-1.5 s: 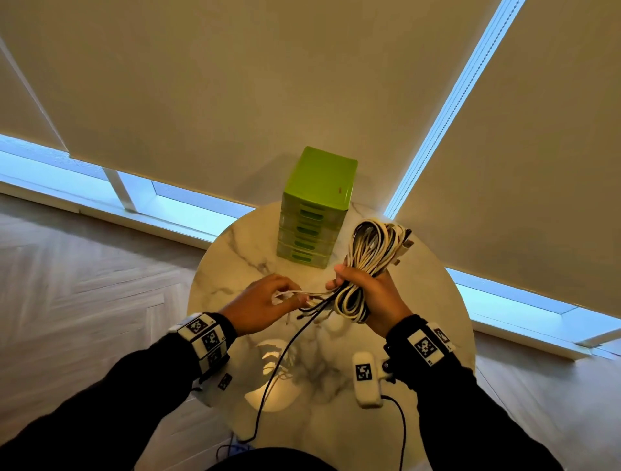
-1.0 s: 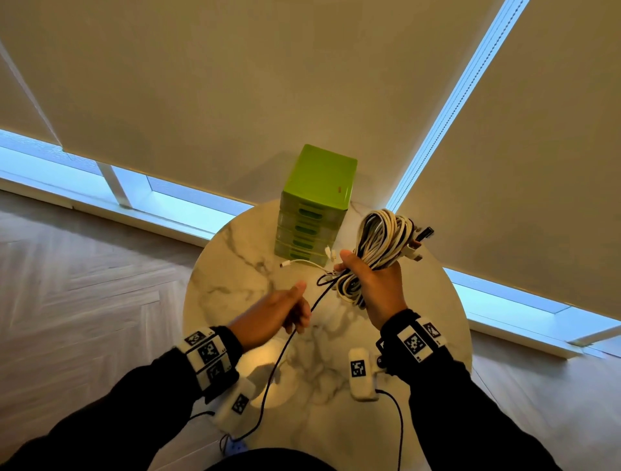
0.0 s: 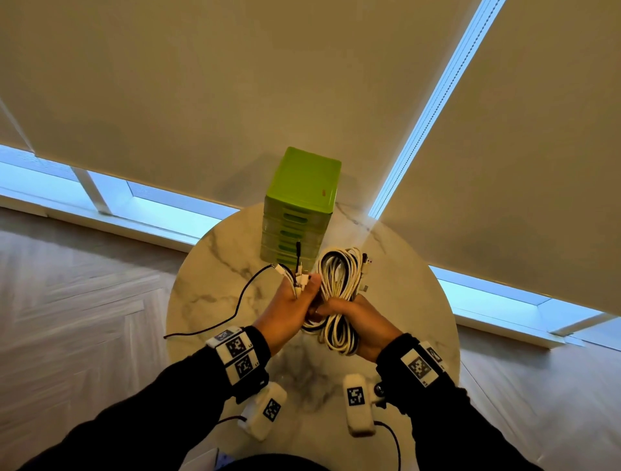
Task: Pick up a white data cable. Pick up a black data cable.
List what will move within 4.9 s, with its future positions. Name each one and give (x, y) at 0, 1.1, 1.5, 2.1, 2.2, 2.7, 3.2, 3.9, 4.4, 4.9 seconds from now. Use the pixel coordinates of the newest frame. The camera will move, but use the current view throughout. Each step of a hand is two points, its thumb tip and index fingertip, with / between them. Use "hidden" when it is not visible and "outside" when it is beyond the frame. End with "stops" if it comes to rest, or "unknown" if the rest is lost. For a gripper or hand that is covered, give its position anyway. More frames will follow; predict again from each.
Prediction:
bundle of white and black data cables: (339, 296) (341, 308) (341, 311) (358, 307) (358, 305) (332, 307) (336, 311) (365, 290) (357, 294) (321, 304)
left hand: (319, 272)/(325, 291) (324, 321)/(322, 306) (316, 310)/(313, 306) (305, 290)/(303, 271) (305, 297)/(298, 287) (309, 276)/(333, 281) (303, 266)/(325, 277) (308, 325)/(281, 336) (292, 273)/(298, 279) (301, 261)/(322, 271)
right hand: (316, 310)/(306, 297) (318, 333)/(313, 309) (324, 335)/(315, 305) (336, 320)/(335, 317) (336, 317)/(334, 315) (317, 326)/(314, 303) (314, 324)/(311, 303) (343, 293)/(340, 295) (333, 298)/(331, 297) (300, 325)/(306, 291)

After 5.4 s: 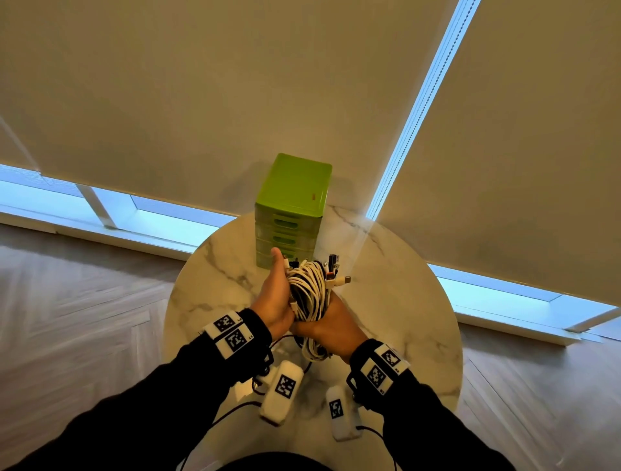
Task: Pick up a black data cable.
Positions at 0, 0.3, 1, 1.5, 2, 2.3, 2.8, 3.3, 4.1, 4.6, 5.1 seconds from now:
bundle of white and black data cables: (310, 305) (318, 310) (356, 281) (341, 306) (333, 302) (323, 299) (330, 292) (317, 305) (319, 293) (335, 274) (311, 291)
left hand: (279, 250)/(317, 268) (272, 243)/(310, 264) (325, 334)/(322, 364) (294, 317)/(264, 298) (315, 280)/(314, 270) (304, 290)/(301, 264) (272, 256)/(295, 245) (343, 279)/(335, 273) (323, 260)/(308, 240) (303, 299)/(317, 312) (261, 291)/(269, 296)
right hand: (286, 328)/(294, 285) (303, 331)/(299, 315) (330, 281)/(327, 281) (324, 325)/(322, 316) (308, 312)/(306, 298) (305, 313)/(311, 290) (310, 303)/(308, 291) (293, 324)/(291, 300) (297, 306)/(298, 298) (312, 280)/(306, 279) (296, 303)/(298, 297)

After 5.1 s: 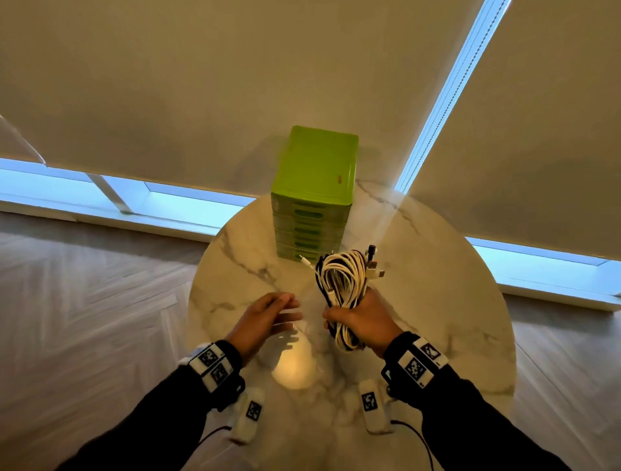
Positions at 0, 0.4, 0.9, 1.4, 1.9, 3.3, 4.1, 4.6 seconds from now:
bundle of white and black data cables: (343, 296) (348, 289) (354, 291) (343, 320) (323, 294) (298, 285) stops
clear plastic drawer with green handle: (303, 254) (303, 254) (304, 265) (297, 299) stops
left hand: (286, 297)/(295, 300) (301, 262)/(306, 266) (300, 274)/(309, 275) (289, 332)/(299, 329) (266, 310)/(258, 302) (297, 279)/(313, 264) (301, 280)/(310, 263) (296, 274)/(289, 265)
right hand: (327, 312)/(329, 304) (335, 302)/(336, 291) (342, 305)/(343, 296) (332, 339)/(333, 328) (307, 310)/(314, 306) (283, 292)/(321, 280) (287, 301)/(314, 269) (290, 333)/(299, 283)

